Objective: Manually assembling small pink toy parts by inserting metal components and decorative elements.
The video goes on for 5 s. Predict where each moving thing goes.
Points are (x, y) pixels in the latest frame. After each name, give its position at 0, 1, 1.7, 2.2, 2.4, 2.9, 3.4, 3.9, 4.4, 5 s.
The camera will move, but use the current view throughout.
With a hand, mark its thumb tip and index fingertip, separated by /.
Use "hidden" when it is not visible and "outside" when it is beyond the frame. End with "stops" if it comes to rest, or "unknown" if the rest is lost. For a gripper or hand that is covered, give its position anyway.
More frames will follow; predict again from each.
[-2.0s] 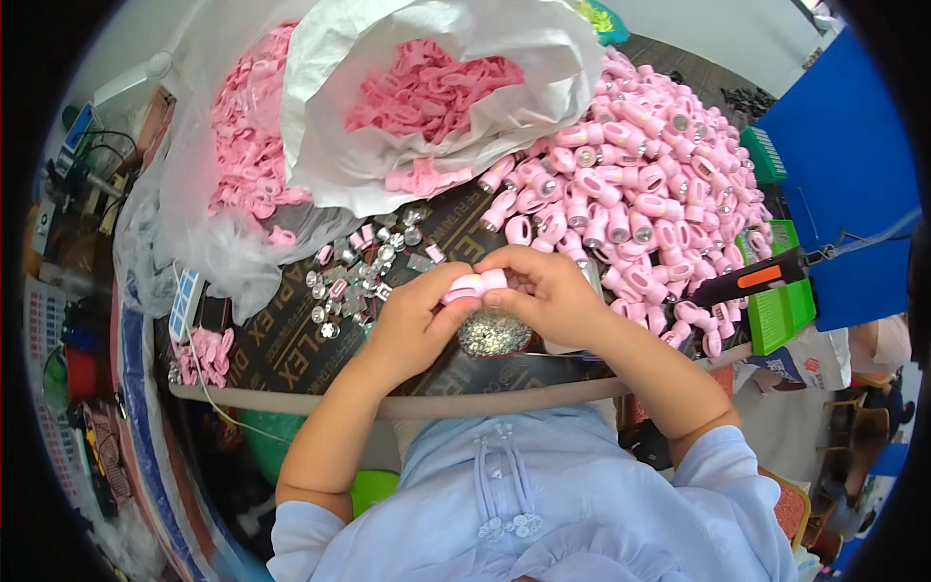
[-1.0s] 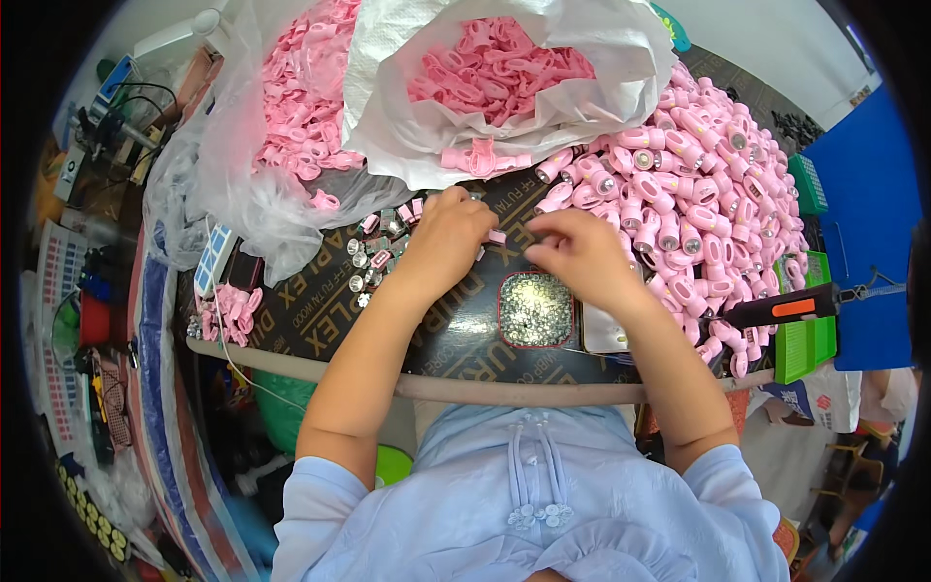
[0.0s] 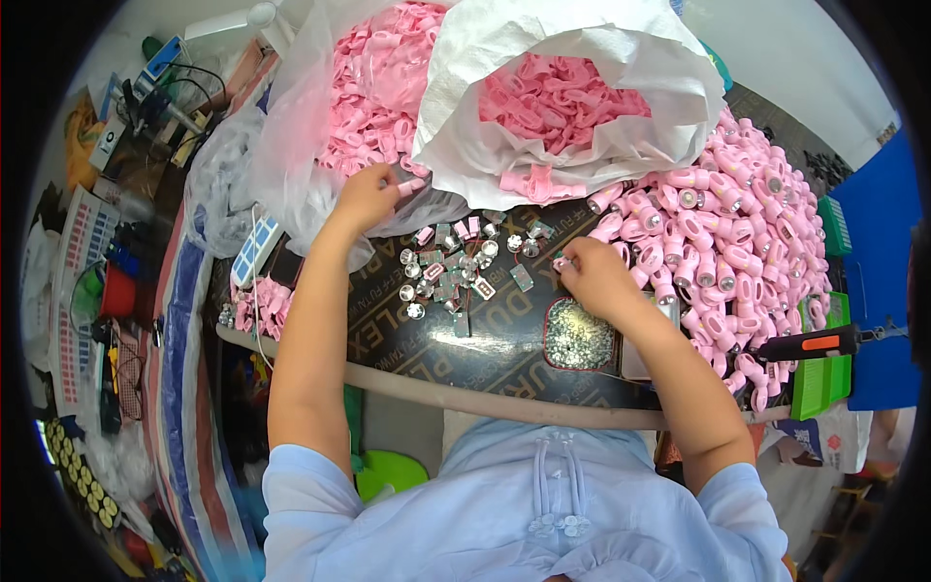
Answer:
circuit board with wired LED reflector: (560, 263) (571, 241) (540, 303) (538, 307) (541, 310) (537, 307) (541, 301) (537, 304) (531, 314) (516, 306)
pink flashlight lower shell half: (410, 185) (458, 247) (534, 306) (535, 311) (539, 314) (530, 316) (520, 316) (522, 313) (528, 318) (505, 309)
left hand: (395, 190)/(393, 193) (458, 257)/(459, 219) (522, 302)/(529, 278) (519, 307)/(517, 289) (524, 314)/(525, 293) (532, 328)/(540, 297) (536, 318)/(535, 305) (533, 317)/(525, 315) (537, 329)/(534, 294) (517, 315)/(517, 294)
right hand: (567, 267)/(570, 259) (580, 245)/(570, 243) (556, 315)/(549, 298) (553, 330)/(551, 296) (553, 330)/(554, 298) (548, 307)/(550, 299) (562, 297)/(554, 294) (555, 314)/(554, 305) (553, 317)/(552, 305) (636, 267)/(629, 240)

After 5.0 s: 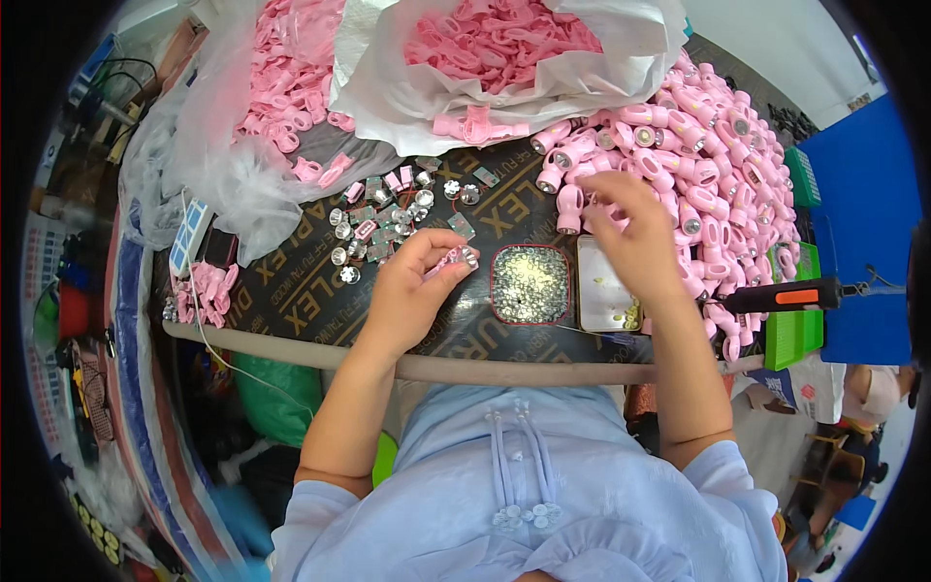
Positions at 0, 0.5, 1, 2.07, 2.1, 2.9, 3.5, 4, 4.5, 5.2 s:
circuit board with wired LED reflector: (460, 258) (459, 269) (429, 255) (479, 273) (481, 272) (502, 269) (498, 263) (485, 258) (461, 246) hidden
pink flashlight lower shell half: (449, 262) (451, 276) (429, 260) (477, 275) (481, 275) (502, 271) (503, 265) (492, 260) (467, 249) (467, 260)
pink flashlight upper shell half: (477, 122) (476, 120) (483, 170) (511, 226) (511, 226) (511, 226) (511, 226) (511, 226) (511, 226) (474, 239)
left hand: (463, 268)/(462, 245) (468, 291)/(461, 251) (437, 280)/(429, 239) (485, 295)/(488, 253) (490, 296)/(494, 253) (508, 290)/(516, 248) (506, 288)/(511, 240) (493, 282)/(499, 233) (469, 272)/(468, 221) (472, 276)/(462, 215)
right hand: (592, 210)/(583, 180) (477, 115)/(463, 106) (500, 178)/(488, 141) (613, 289)/(611, 280) (609, 291)/(607, 280) (533, 283)/(528, 274) (533, 279)/(522, 268) (526, 286)/(509, 267) (536, 242)/(519, 211) (505, 256)/(488, 216)

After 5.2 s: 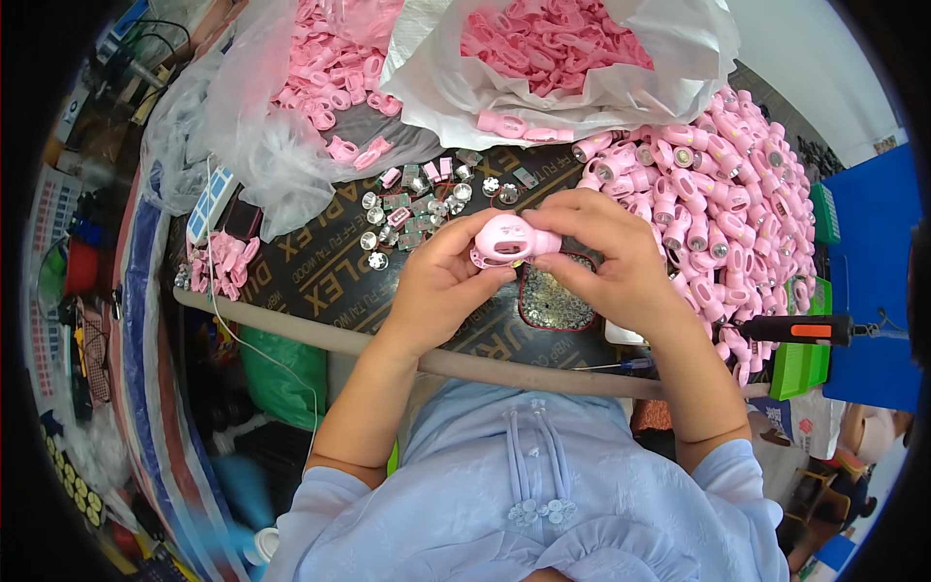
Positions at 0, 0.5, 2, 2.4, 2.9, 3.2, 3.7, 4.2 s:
pink flashlight upper shell half: (516, 239) (511, 248) (506, 233) (499, 234) (495, 238) (497, 245) stops
left hand: (508, 275)/(505, 213) (505, 276)/(508, 216) (473, 250)/(478, 203) (468, 245)/(471, 205) (462, 244)/(463, 207) (452, 250)/(468, 218) (459, 250)/(468, 220) (462, 246)/(472, 218)
right hand: (546, 260)/(536, 218) (542, 267)/(527, 230) (532, 265)/(517, 224) (516, 276)/(512, 220) (513, 272)/(512, 224) stops

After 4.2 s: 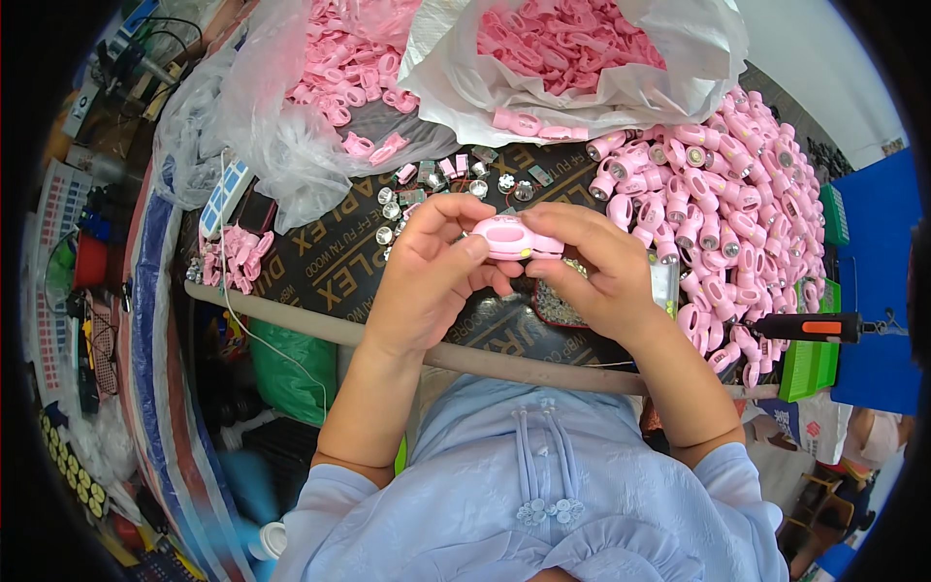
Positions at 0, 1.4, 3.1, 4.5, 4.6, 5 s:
pink flashlight lower shell half: (516, 255) (623, 252) (609, 259) (623, 260) (621, 260) (601, 257)
pink flashlight upper shell half: (516, 237) (625, 239) (612, 244) (625, 248) (623, 249) (603, 244)
small yellow-green switch button: (525, 253) (631, 256) (613, 256) (628, 259) (626, 258) (603, 239)
left hand: (478, 240)/(487, 212) (572, 298)/(578, 287) (567, 241)/(572, 234) (600, 267)/(624, 215) (600, 268)/(622, 217) (589, 266)/(600, 223)
right hand: (531, 270)/(532, 223) (623, 268)/(639, 229) (612, 273)/(625, 228) (619, 268)/(636, 228) (620, 270)/(637, 230) (612, 265)/(625, 224)

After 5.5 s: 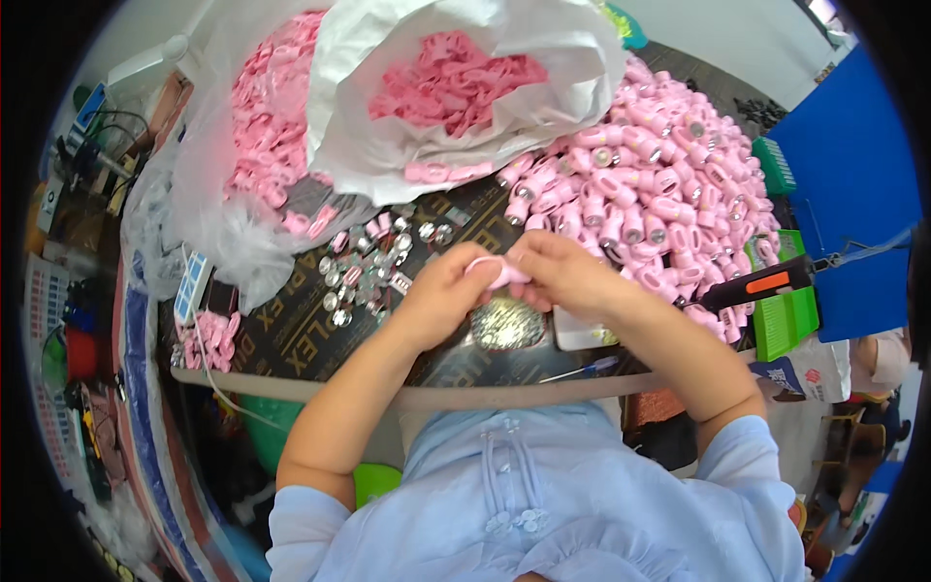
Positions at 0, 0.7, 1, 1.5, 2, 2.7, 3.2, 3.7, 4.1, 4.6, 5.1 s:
pink flashlight lower shell half: (498, 278) (690, 131) hidden hidden hidden hidden hidden hidden hidden hidden hidden
pink flashlight upper shell half: (498, 269) (690, 127) hidden hidden hidden hidden hidden hidden hidden hidden hidden
circuit board with wired LED reflector: hidden (441, 265) (455, 271) (478, 281) (531, 234) (506, 264) (532, 262) (504, 274) (528, 266) (474, 286) (474, 293)
pink flashlight lower shell half: (320, 221) (320, 221) (320, 221) (320, 221) (333, 218) (329, 216) (205, 291) hidden hidden hidden hidden
pink flashlight lower shell half: (295, 223) (295, 223) (295, 223) (295, 223) (295, 223) (295, 223) (295, 223) (295, 223) (327, 195) (462, 303) (467, 299)
left hand: (495, 267)/(498, 274) (397, 229)/(394, 210) (438, 283)/(452, 265) (461, 284)/(465, 233) (325, 222)/(329, 206) (323, 229)/(318, 224) (209, 299)/(206, 301) (283, 219)/(289, 205) (327, 215)/(330, 197) (454, 282)/(465, 283) (448, 270)/(467, 285)
right hand: (507, 254)/(509, 268) (685, 118)/(693, 113) (676, 124)/(682, 110) (493, 288)/(470, 265) (537, 239)/(532, 231) (513, 262)/(499, 260) (540, 259)/(523, 258) (509, 273)/(494, 269) (538, 264)/(520, 258) (481, 297)/(473, 279) (485, 305)/(472, 282)

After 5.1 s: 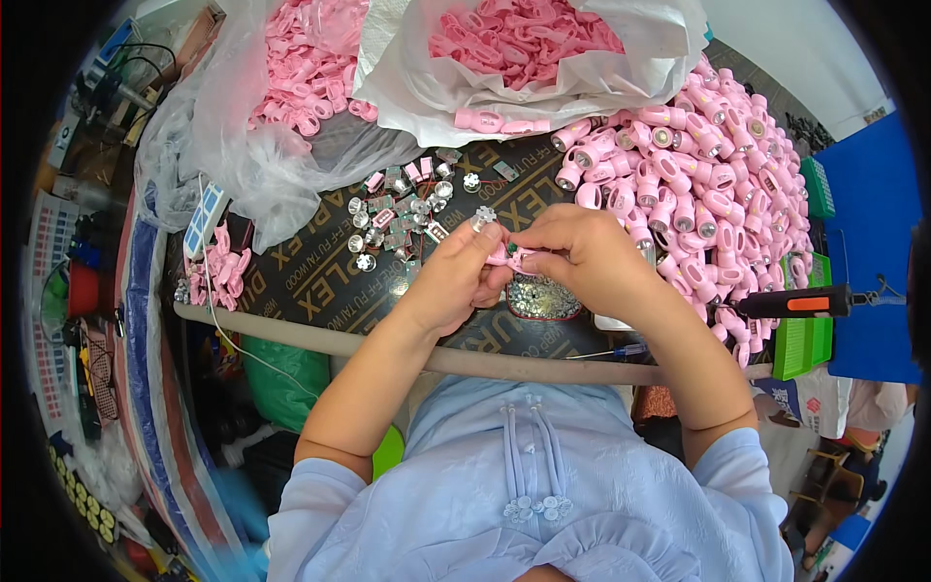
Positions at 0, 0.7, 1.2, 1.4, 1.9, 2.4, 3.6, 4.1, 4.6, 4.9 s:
circuit board with wired LED reflector: (514, 253) (535, 230) (520, 248) (524, 262) (524, 253) (528, 247) (524, 248) (526, 247) (514, 249) (513, 250)
pink flashlight lower shell half: (509, 259) (531, 237) (509, 267) (506, 276) (500, 265) (499, 263) (503, 255) (511, 259) (502, 261) (502, 262)
left hand: (493, 224)/(510, 243) (507, 253)/(537, 258) (515, 287)/(519, 256) (513, 299)/(524, 262) (510, 276)/(506, 236) (517, 268)/(516, 246) (503, 260)/(500, 239) (516, 269)/(510, 258) (509, 266)/(503, 250) (520, 269)/(513, 239)
right hand: (528, 267)/(517, 241) (547, 255)/(549, 225) (552, 235)/(533, 239) (549, 242)/(532, 245) (551, 241)/(532, 242) (554, 243)/(530, 238) (541, 255)/(544, 250) (543, 252)/(541, 248) (528, 263)/(534, 253) (532, 257)/(535, 250)

